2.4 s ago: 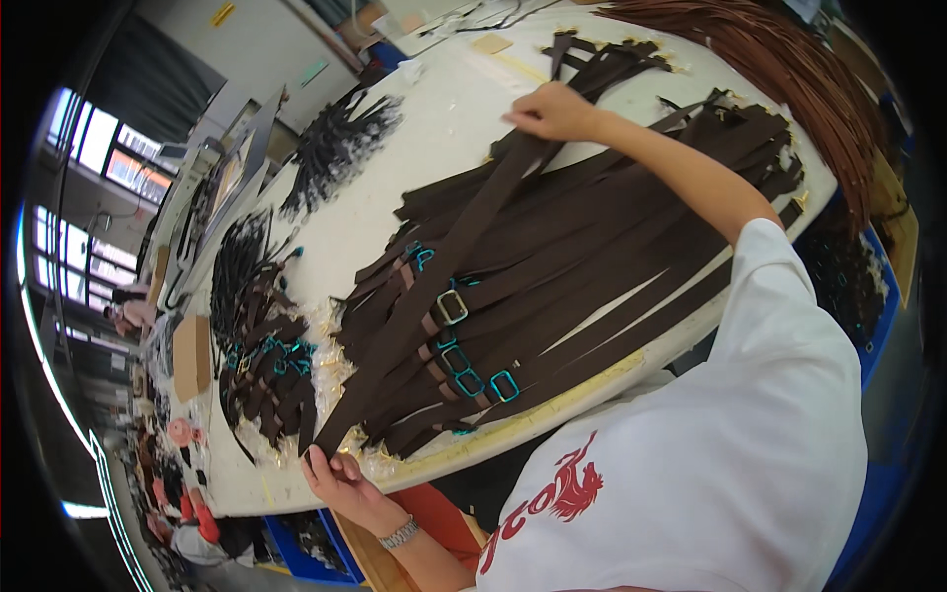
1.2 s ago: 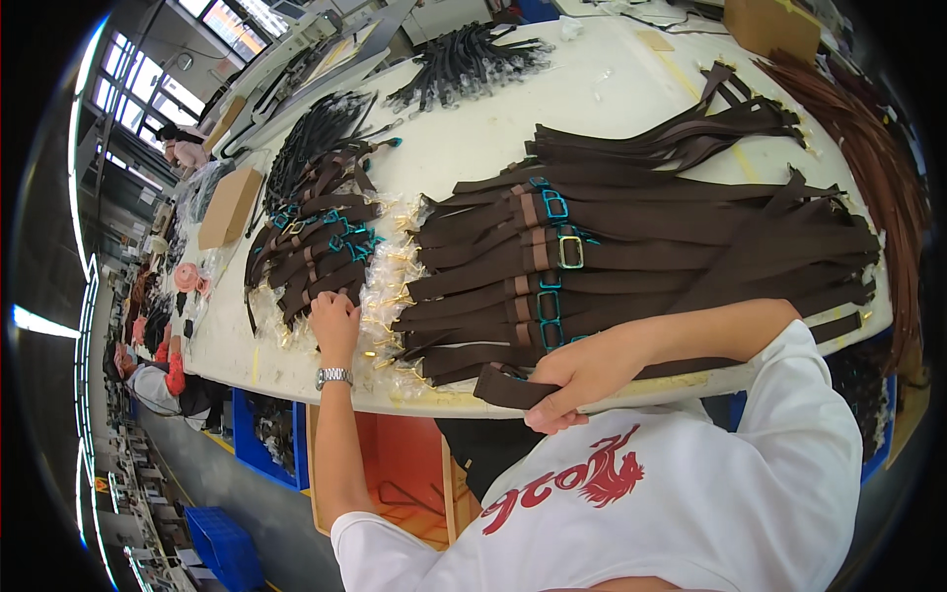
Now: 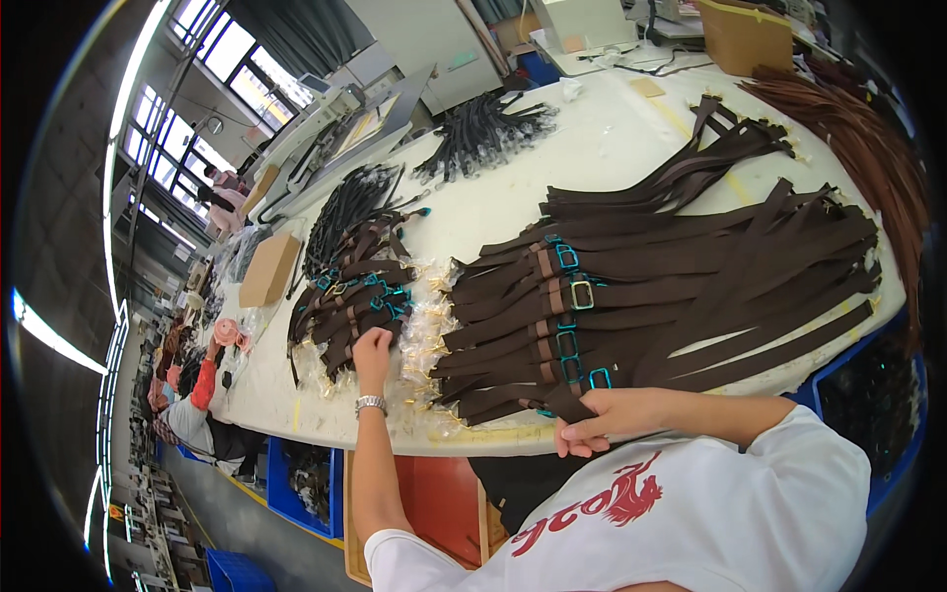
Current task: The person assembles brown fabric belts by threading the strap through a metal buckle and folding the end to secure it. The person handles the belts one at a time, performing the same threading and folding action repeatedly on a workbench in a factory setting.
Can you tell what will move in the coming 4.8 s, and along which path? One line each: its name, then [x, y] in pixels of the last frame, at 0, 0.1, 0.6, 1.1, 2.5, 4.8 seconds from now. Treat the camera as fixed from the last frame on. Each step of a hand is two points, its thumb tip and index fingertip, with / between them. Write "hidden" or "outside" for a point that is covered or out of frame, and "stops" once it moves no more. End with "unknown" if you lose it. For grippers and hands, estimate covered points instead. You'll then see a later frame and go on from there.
long brown webbing strap: [681, 333] [683, 330] [652, 338] [652, 362] [652, 387] [658, 384]
short brown strap with teal buckle: [377, 334] [368, 340] [518, 439] [518, 434] [561, 411] [565, 480]
left hand: [384, 334]/[384, 336] [362, 322]/[367, 328] [467, 446]/[473, 436] [490, 452]/[497, 446] [555, 423]/[548, 402] [573, 499]/[557, 459]
right hand: [563, 436]/[567, 456] [563, 424]/[566, 444] [538, 374]/[521, 416] [554, 401]/[550, 414] [580, 386]/[583, 404] [575, 476]/[603, 484]

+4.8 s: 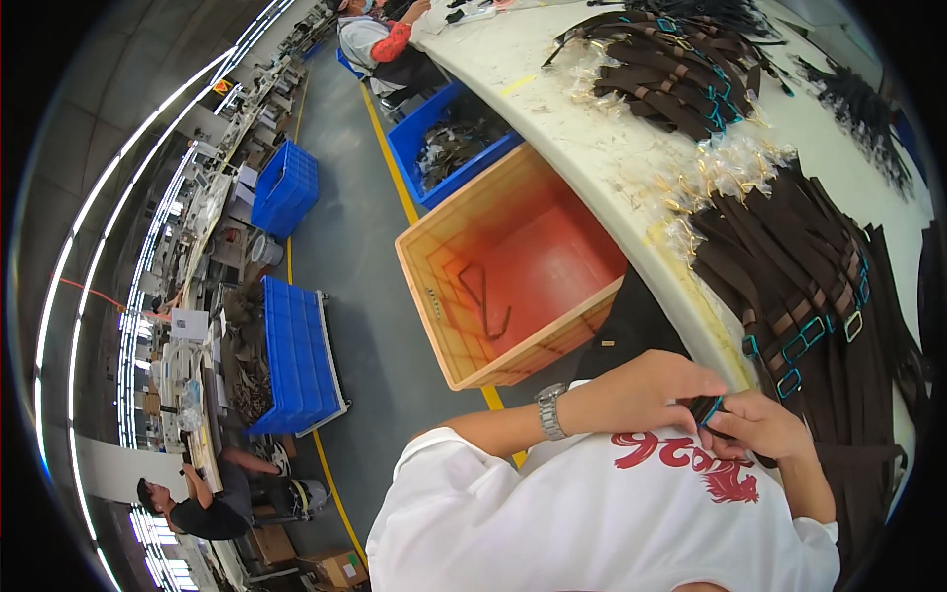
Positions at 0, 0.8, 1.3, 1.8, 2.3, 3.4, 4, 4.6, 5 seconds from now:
long brown webbing strap: [823, 456] [810, 463] [804, 479] [810, 471] [811, 466] [797, 416] [791, 427] [777, 423] [775, 420]
short brown strap with teal buckle: [703, 410] [694, 403] [689, 412] [695, 406] [709, 398] [700, 379] [671, 403] [669, 425] [671, 407]
left hand: [687, 430]/[723, 390] [682, 422]/[712, 385] [681, 430]/[711, 395] [683, 429]/[707, 391] [699, 419]/[730, 379] [642, 344]/[648, 353] [656, 395]/[648, 388] [659, 426]/[635, 426] [660, 406]/[637, 418]
right hand: [713, 418]/[710, 448] [710, 409]/[695, 436] [700, 421]/[687, 442] [706, 417]/[692, 439] [717, 408]/[712, 400] [671, 401]/[680, 376] [671, 404]/[663, 407] [673, 421]/[662, 411] [673, 405]/[668, 391]

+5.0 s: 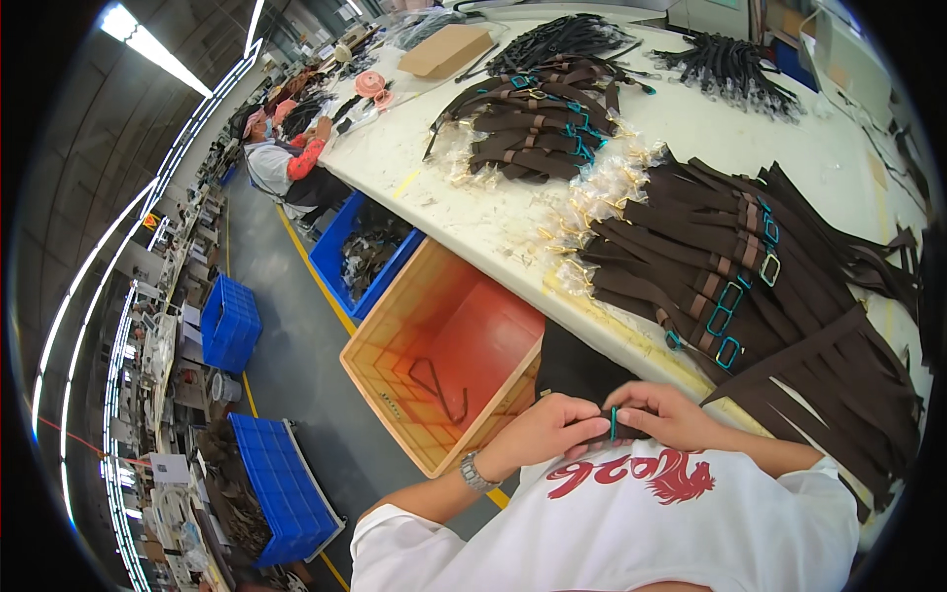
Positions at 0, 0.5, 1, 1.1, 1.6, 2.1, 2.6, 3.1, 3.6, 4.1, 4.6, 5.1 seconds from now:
short brown strap with teal buckle: [617, 425] [618, 412] [623, 417] [621, 420] [631, 410] [632, 406] [629, 418] [635, 414] [637, 422] [634, 420] [613, 422] [612, 422]
left hand: [605, 428]/[589, 446] [597, 421]/[585, 441] [598, 427]/[599, 426] [595, 427]/[595, 420] [607, 416]/[614, 420] [610, 414]/[609, 424] [608, 425]/[608, 430] [609, 426]/[607, 429] [616, 426]/[611, 440] [612, 422]/[608, 437] [601, 409]/[612, 393] [600, 385]/[596, 398]
right hand: [617, 422]/[610, 412] [610, 439]/[605, 397] [612, 443]/[608, 396] [613, 448]/[608, 401] [618, 435]/[617, 392] [620, 438]/[617, 396] [617, 447]/[614, 409] [621, 443]/[622, 401] [624, 451]/[624, 412] [619, 447]/[615, 409] [605, 446]/[594, 416] [603, 451]/[595, 427]

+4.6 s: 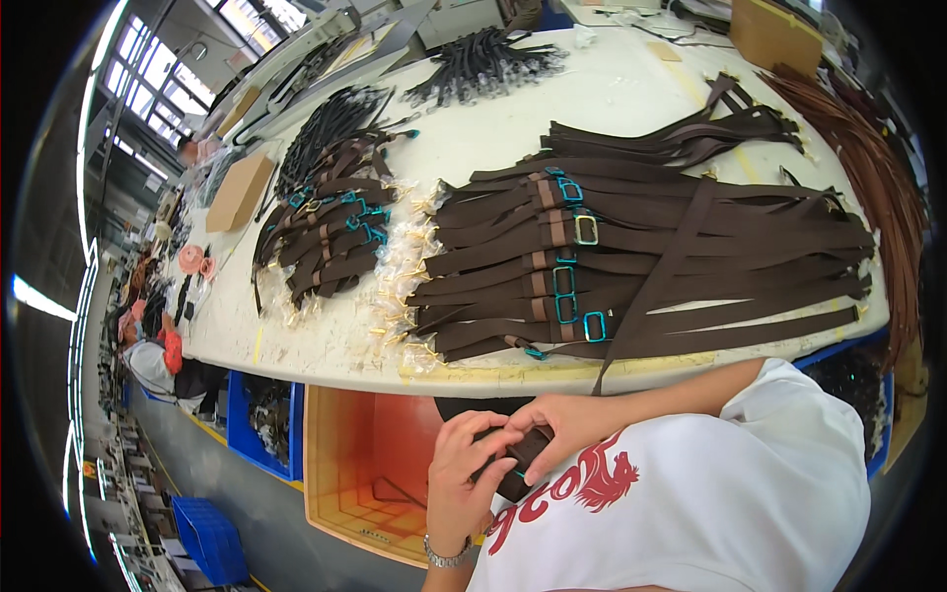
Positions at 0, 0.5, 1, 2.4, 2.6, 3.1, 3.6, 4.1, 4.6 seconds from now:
long brown webbing strap: [616, 348] [606, 362] [606, 315] [610, 340] [613, 342] [615, 347] [611, 355] [611, 362] [609, 364]
short brown strap with teal buckle: [524, 459] [521, 461] [487, 446] [510, 390] [512, 414] [523, 412] [524, 423] [534, 423] [522, 442]
left hand: [505, 456]/[503, 439] [484, 443]/[491, 453] [428, 466]/[441, 471] [458, 391]/[467, 386] [476, 391]/[485, 389] [502, 400]/[507, 402] [517, 397]/[520, 388] [518, 406]/[513, 411] [504, 438]/[493, 425]
right hand: [531, 482]/[508, 462] [533, 487]/[515, 470] [514, 457]/[485, 439] [493, 348]/[463, 352] [487, 379]/[472, 391] [489, 383]/[490, 393] [496, 360]/[506, 400] [502, 368]/[488, 409] [496, 400]/[496, 443]

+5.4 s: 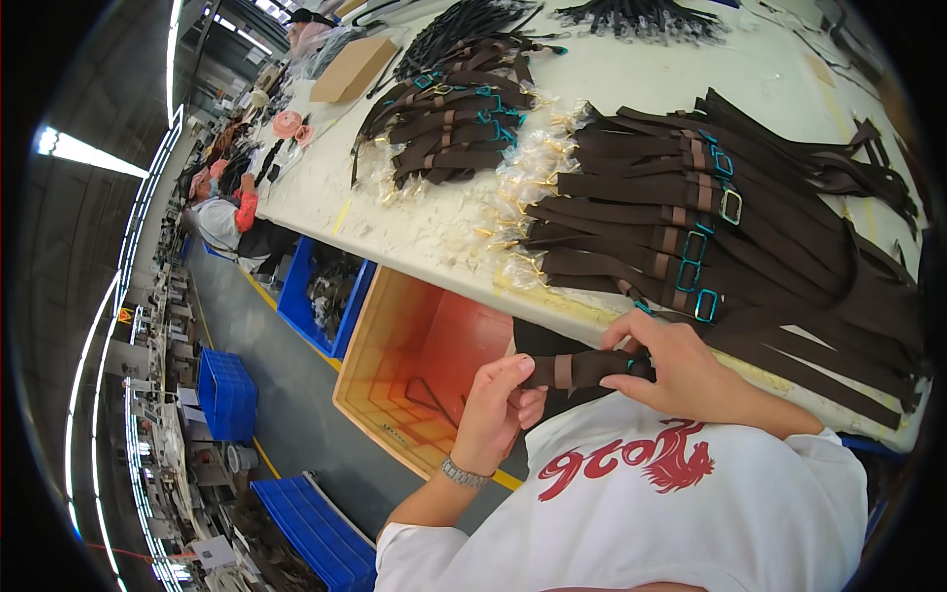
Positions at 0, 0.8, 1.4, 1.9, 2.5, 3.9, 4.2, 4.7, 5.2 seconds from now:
long brown webbing strap: [715, 340] [701, 350] [694, 357] [753, 359] [800, 358] [796, 377] [783, 410] [864, 277] [842, 254]
short brown strap with teal buckle: [577, 370] [563, 418] [592, 435] [611, 414] [606, 403] [620, 426] [624, 374] [476, 144] [612, 143]
left hand: [530, 363]/[538, 387] [542, 362]/[537, 404] [586, 440]/[571, 420] [599, 437]/[591, 415] [621, 439]/[627, 383] [622, 447]/[615, 417] [547, 368]/[529, 368] [442, 105]/[410, 135] [584, 151]/[566, 153]
right hand: [609, 389]/[613, 352] [606, 428]/[612, 415] [644, 459]/[650, 448] [643, 428]/[631, 408] [618, 412]/[634, 437] [653, 443]/[659, 426] [716, 423]/[716, 427] unknown

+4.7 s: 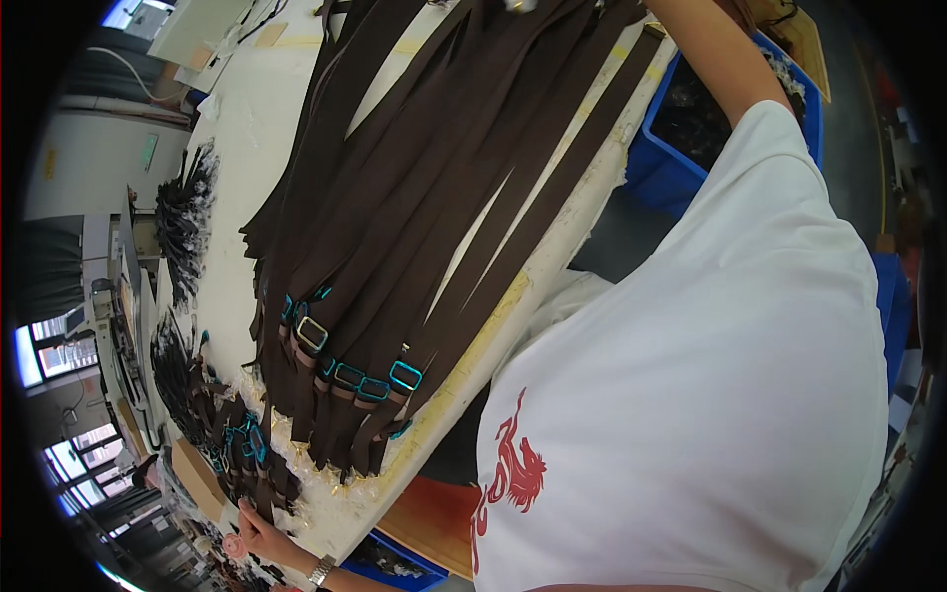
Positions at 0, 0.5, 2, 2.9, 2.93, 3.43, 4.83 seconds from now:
long brown webbing strap: [388, 170] [395, 146] [365, 149] stops
short brown strap with teal buckle: [266, 481] [279, 350] [267, 321] stops
long brown webbing strap: hidden hidden [256, 140] [300, 232] [312, 239] [388, 212] [416, 335]
left hand: [236, 501]/[257, 526] [281, 386]/[282, 402] [251, 345]/[268, 329] [252, 451]/[258, 431] [260, 447]/[266, 425] [320, 398]/[326, 383] [318, 576]/[296, 565]
right hand: outside outside [216, 239]/[202, 239] outside outside [313, 439]/[318, 414] [341, 468]/[382, 481]

